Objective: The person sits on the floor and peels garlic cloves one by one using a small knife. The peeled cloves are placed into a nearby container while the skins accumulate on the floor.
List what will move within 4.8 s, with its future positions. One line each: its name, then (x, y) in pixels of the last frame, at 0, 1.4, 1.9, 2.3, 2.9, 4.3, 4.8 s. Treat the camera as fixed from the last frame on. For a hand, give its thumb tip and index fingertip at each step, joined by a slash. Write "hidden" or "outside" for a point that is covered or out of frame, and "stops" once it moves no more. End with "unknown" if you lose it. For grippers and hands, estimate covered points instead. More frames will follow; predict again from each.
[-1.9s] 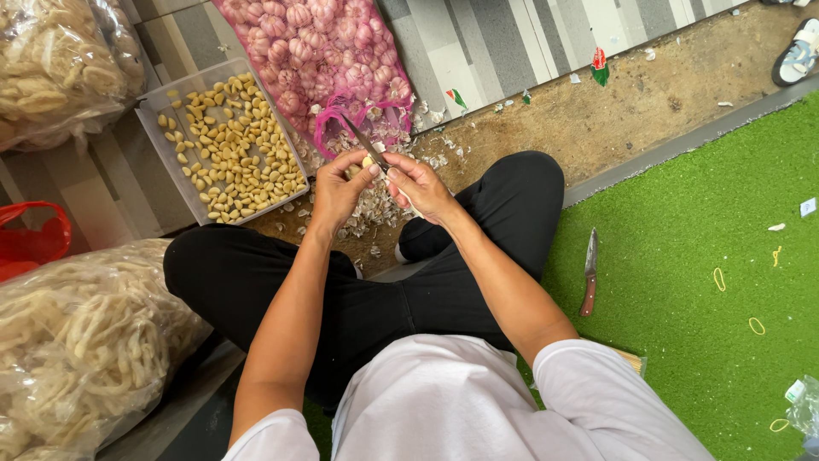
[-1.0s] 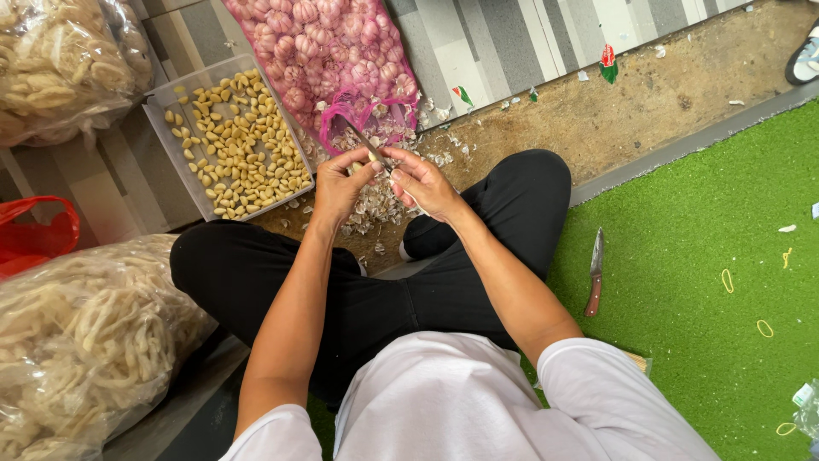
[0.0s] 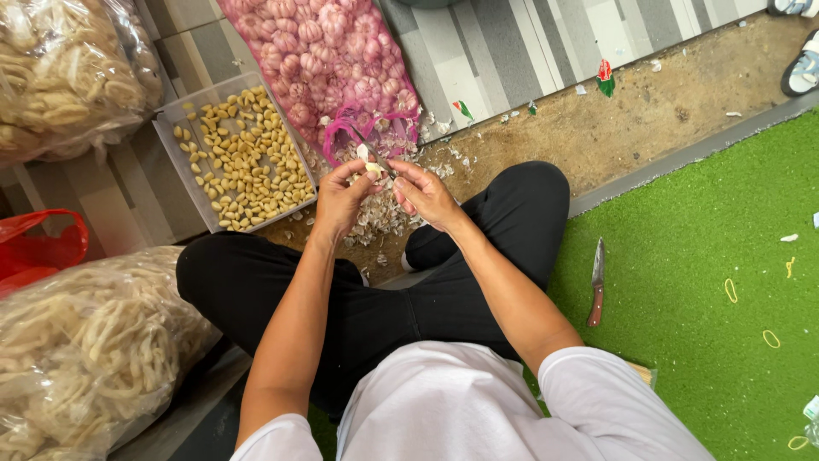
small white-handled knife: (388, 170) (387, 169) (410, 161) (395, 165) (384, 172) (390, 174) (393, 166)
garlic clove: hidden hidden hidden (336, 165) (367, 170) (381, 168) (384, 169)
left hand: (374, 174)/(374, 161) (372, 173)/(371, 159) (279, 151)/(286, 153) (337, 163)/(329, 141) (372, 172)/(373, 157) (380, 168)/(378, 168) (383, 172)/(382, 165)
right hand: (396, 182)/(385, 162) (396, 181)/(385, 162) (414, 173)/(406, 158) (402, 175)/(397, 172) (391, 186)/(383, 163) (394, 181)/(386, 170) (400, 174)/(394, 172)

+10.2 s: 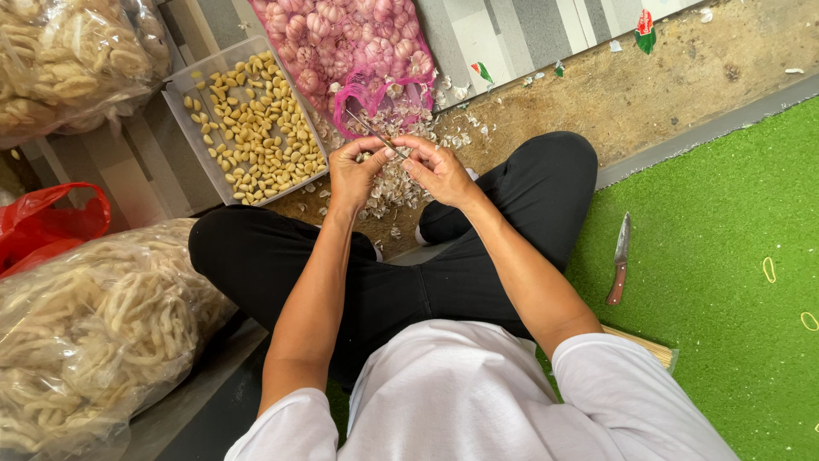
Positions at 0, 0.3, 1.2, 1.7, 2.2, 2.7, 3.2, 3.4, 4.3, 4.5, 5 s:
garlic clove: hidden hidden hidden hidden hidden (374, 146) (388, 143) (388, 141) (393, 146) stops
left hand: (391, 151)/(386, 141) (393, 152)/(389, 143) (391, 150)/(386, 139) (394, 150)/(389, 138) (298, 128)/(303, 126) (373, 148)/(365, 112) (389, 145)/(390, 132) (391, 143)/(393, 131) (397, 145)/(394, 140) stops
right hand: (404, 166)/(394, 140) (405, 163)/(396, 140) (407, 164)/(396, 139) (405, 160)/(398, 138) (417, 153)/(407, 136) (408, 163)/(398, 145) (408, 161)/(398, 140) (409, 160)/(399, 138) (411, 161)/(402, 140) (410, 159)/(403, 140) (414, 153)/(406, 145)

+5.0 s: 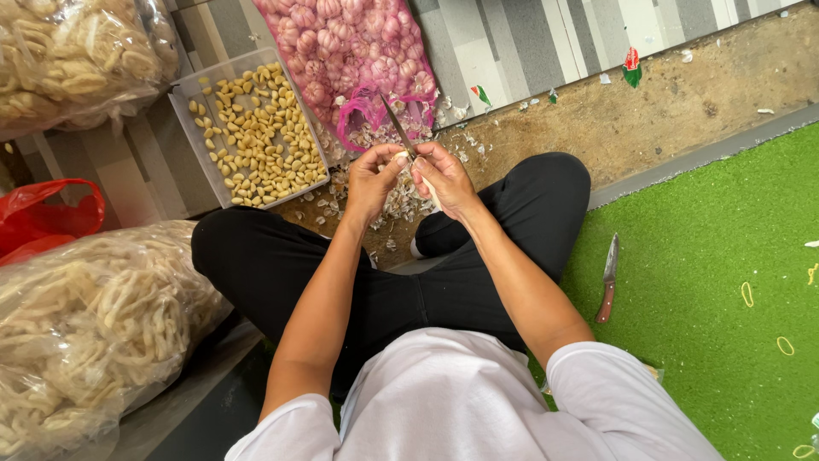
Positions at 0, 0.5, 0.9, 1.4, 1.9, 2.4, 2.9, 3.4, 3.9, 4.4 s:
small white-handled knife: (412, 154) (412, 160) (423, 157) (426, 147) (406, 161) (407, 159) (374, 109) (402, 136) (399, 156) (399, 158)
garlic clove: (402, 156) (397, 157) (395, 151) (395, 151) (395, 155) (398, 159) (371, 154) (382, 144) (388, 151) (389, 152)
left hand: (403, 159)/(402, 151) (399, 158)/(399, 145) (396, 158)/(393, 146) (397, 159)/(394, 152) (398, 159)/(395, 151) (400, 166)/(397, 160) (375, 157)/(370, 144) (385, 152)/(380, 136) (390, 156)/(388, 147) (391, 158)/(390, 148)
right hand: (418, 163)/(410, 155) (416, 168)/(409, 160) (428, 162)/(424, 162) (427, 155)/(419, 135) (412, 172)/(403, 151) (411, 165)/(403, 155) (376, 105)/(367, 90) (408, 146)/(394, 128) (408, 168)/(396, 149) (407, 171)/(396, 147)

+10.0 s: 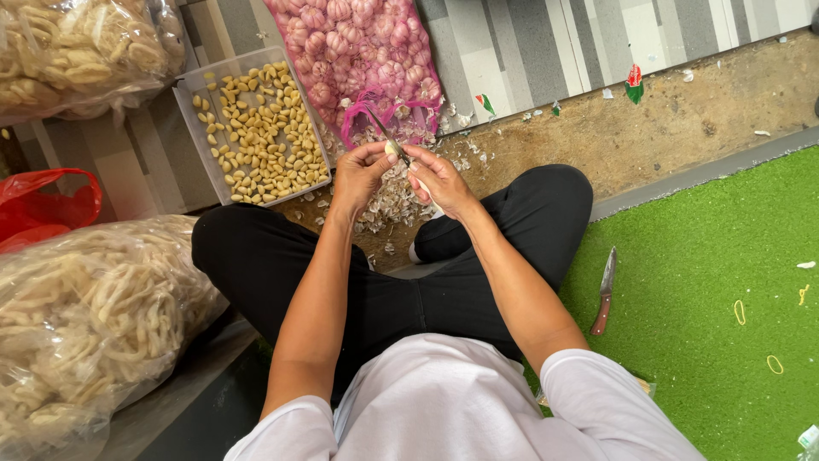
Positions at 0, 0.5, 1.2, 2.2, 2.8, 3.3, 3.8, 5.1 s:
small white-handled knife: (406, 160) (405, 161) (408, 158) (405, 157) (407, 158) (409, 158) (413, 152) (436, 147)
garlic clove: hidden hidden hidden (386, 140) (391, 147) (400, 149) (408, 151) (397, 160)
left hand: (394, 157)/(393, 145) (391, 155)/(390, 146) (391, 156)/(389, 136) (387, 147)/(383, 124) (393, 150)/(388, 141) (400, 152)/(396, 150) stops
right hand: (411, 169)/(400, 147) (412, 171)/(398, 150) (415, 167)/(403, 145) (412, 164)/(401, 146) (410, 169)/(403, 143) (412, 164)/(406, 145) (417, 159)/(414, 152) (435, 148)/(432, 146)

